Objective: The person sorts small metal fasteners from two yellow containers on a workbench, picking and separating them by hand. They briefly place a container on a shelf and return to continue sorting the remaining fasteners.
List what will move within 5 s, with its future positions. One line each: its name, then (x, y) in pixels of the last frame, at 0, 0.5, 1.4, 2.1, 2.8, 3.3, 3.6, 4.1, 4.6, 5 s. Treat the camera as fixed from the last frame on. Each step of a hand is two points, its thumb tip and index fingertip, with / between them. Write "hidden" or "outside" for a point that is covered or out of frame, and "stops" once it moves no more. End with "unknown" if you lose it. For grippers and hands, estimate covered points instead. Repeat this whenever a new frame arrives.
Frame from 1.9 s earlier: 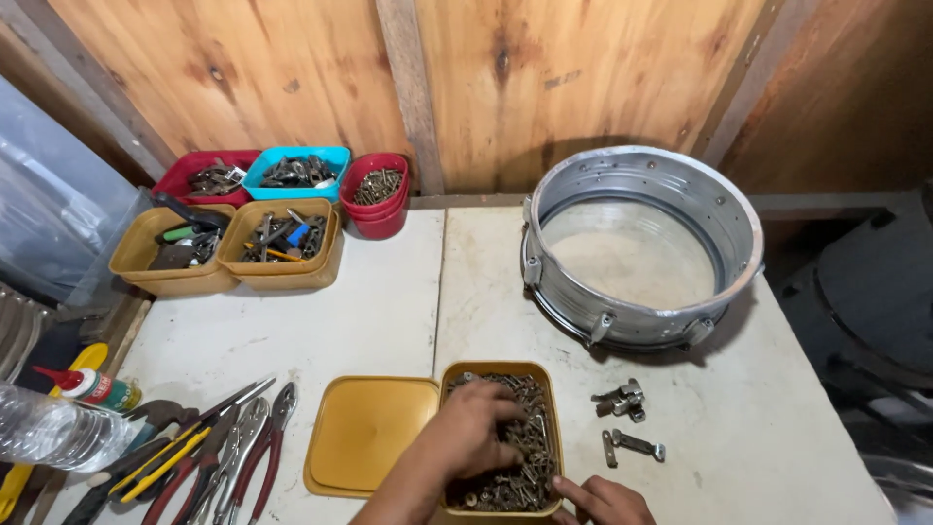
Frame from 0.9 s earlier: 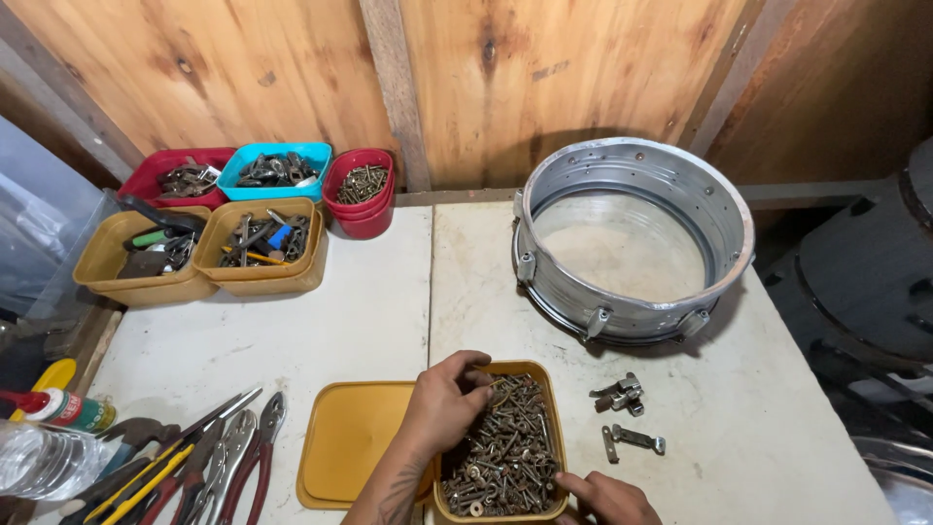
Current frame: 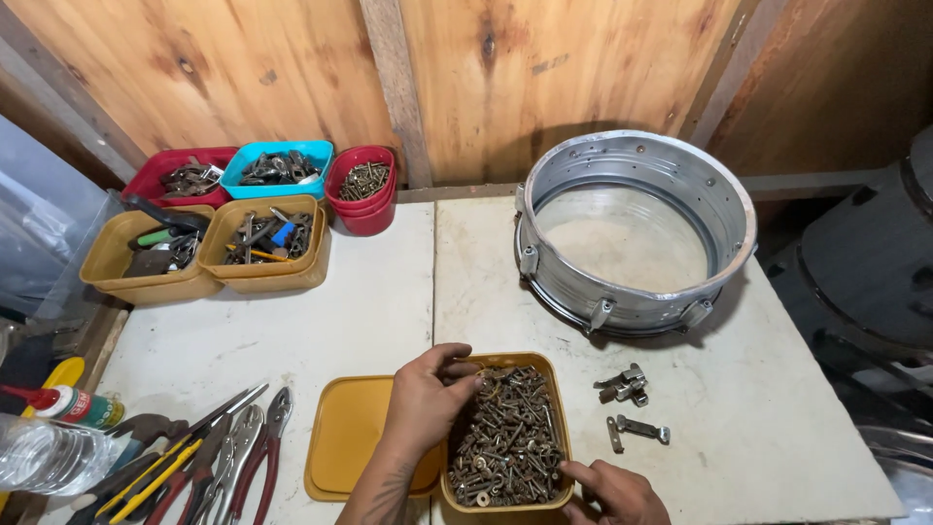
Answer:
left hand: (478, 381)/(472, 352) (465, 387)/(460, 359) (557, 491)/(559, 427) (497, 415)/(501, 397) (498, 385)/(483, 354) (476, 447)/(450, 440) (577, 471)/(573, 429) (525, 447)/(533, 419) (538, 462)/(518, 392) (524, 456)/(521, 402)
right hand: (564, 503)/(560, 465) (566, 495)/(560, 463) (567, 498)/(564, 468) (572, 499)/(565, 465) (563, 504)/(569, 457) (584, 486)/(592, 445) (585, 492)/(583, 463) (590, 481)/(590, 465) stops

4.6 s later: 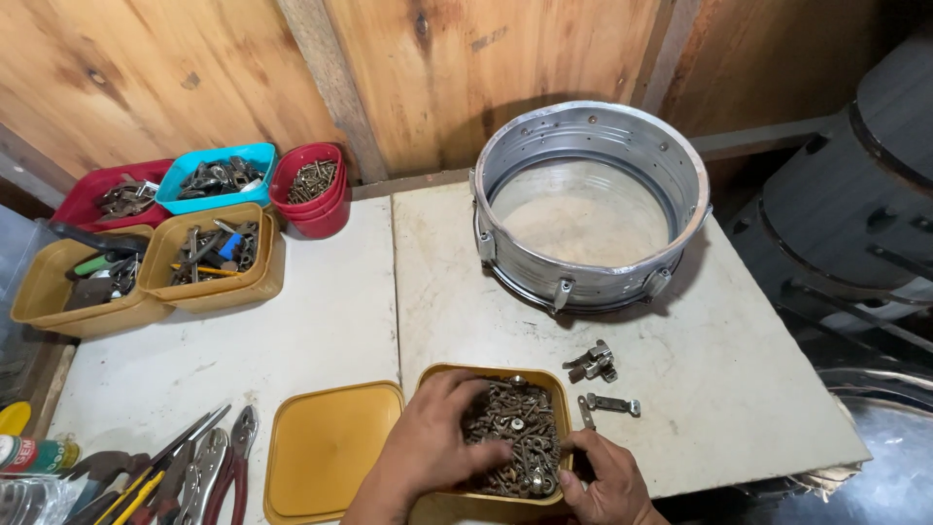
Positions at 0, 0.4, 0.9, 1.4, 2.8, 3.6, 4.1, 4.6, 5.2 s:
left hand: (508, 452)/(485, 383) (495, 446)/(490, 392) (505, 481)/(491, 382) (486, 424)/(487, 386) (517, 438)/(485, 378) (474, 399)/(480, 374) (495, 428)/(487, 382) (470, 400)/(482, 382) (521, 432)/(498, 375)

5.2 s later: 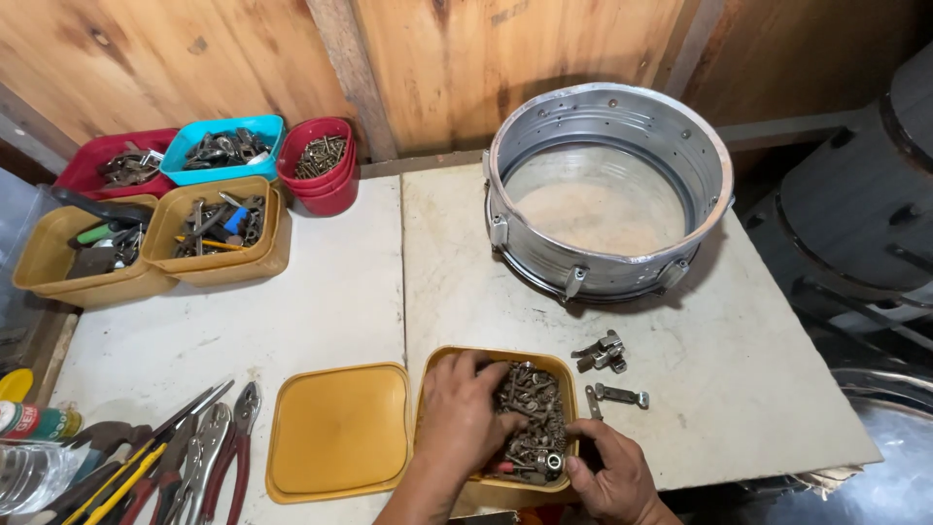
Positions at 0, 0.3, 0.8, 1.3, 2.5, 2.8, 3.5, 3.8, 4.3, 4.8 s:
left hand: (526, 421)/(505, 362) (550, 460)/(519, 365) (502, 410)/(496, 364) (512, 434)/(502, 366) (491, 398)/(475, 348) (518, 435)/(483, 352) (546, 461)/(557, 399) (556, 466)/(558, 411) (514, 440)/(523, 415) (501, 428)/(499, 389)

